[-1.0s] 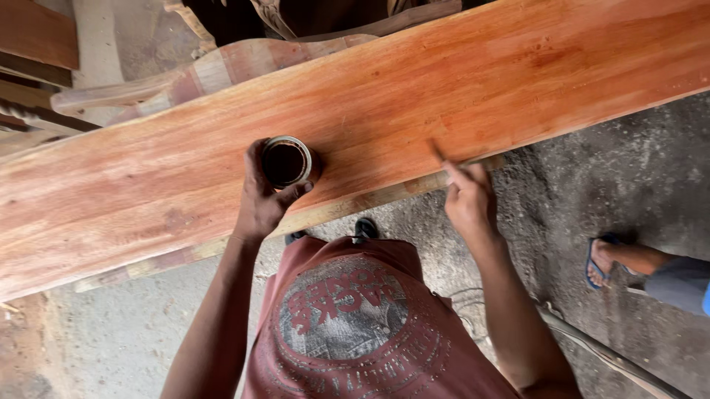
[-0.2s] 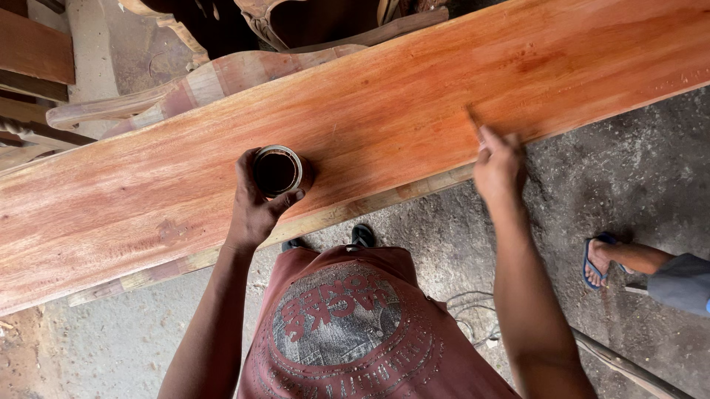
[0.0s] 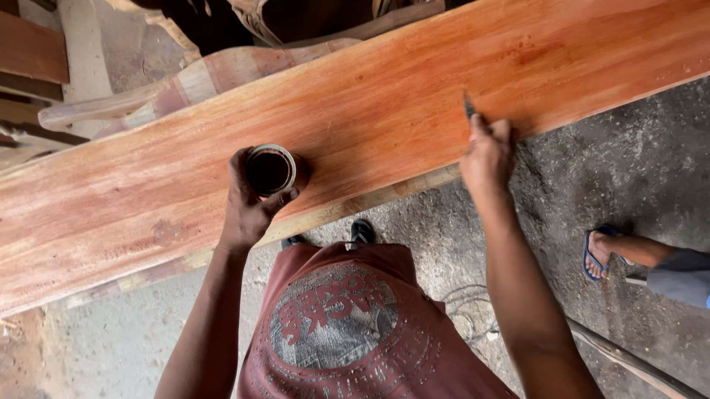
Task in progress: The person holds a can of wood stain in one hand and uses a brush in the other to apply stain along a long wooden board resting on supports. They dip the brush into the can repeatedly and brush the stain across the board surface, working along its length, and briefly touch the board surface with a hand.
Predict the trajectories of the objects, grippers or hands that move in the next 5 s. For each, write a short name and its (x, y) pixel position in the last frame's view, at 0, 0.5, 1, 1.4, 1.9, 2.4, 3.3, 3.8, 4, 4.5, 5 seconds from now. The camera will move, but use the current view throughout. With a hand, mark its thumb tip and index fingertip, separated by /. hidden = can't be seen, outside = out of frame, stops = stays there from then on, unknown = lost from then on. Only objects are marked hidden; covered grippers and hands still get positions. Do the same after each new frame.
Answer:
small open can of wood stain: (271, 171) (272, 168) (295, 171) (317, 196) (336, 185) (400, 160) (348, 82) (354, 79) stops
thin metal applicator with orange-stained tip: (472, 112) (431, 143) (384, 185) (320, 193) (372, 192) (460, 180) (488, 108) (473, 115) (464, 121) (461, 131) (462, 123)
left hand: (295, 192)/(256, 151) (296, 189)/(253, 147) (309, 196)/(267, 152) (323, 222)/(294, 168) (343, 212)/(311, 156) (407, 186)/(374, 136) (370, 99)/(322, 57) (379, 97)/(326, 55) stops
right hand: (477, 131)/(481, 126) (454, 151)/(451, 139) (414, 203)/(405, 183) (328, 216)/(323, 191) (399, 199)/(395, 187) (486, 179)/(484, 167) (502, 130)/(497, 113) (474, 144)/(473, 128) (468, 147)/(465, 130) (474, 153)/(469, 139) (486, 133)/(483, 120)

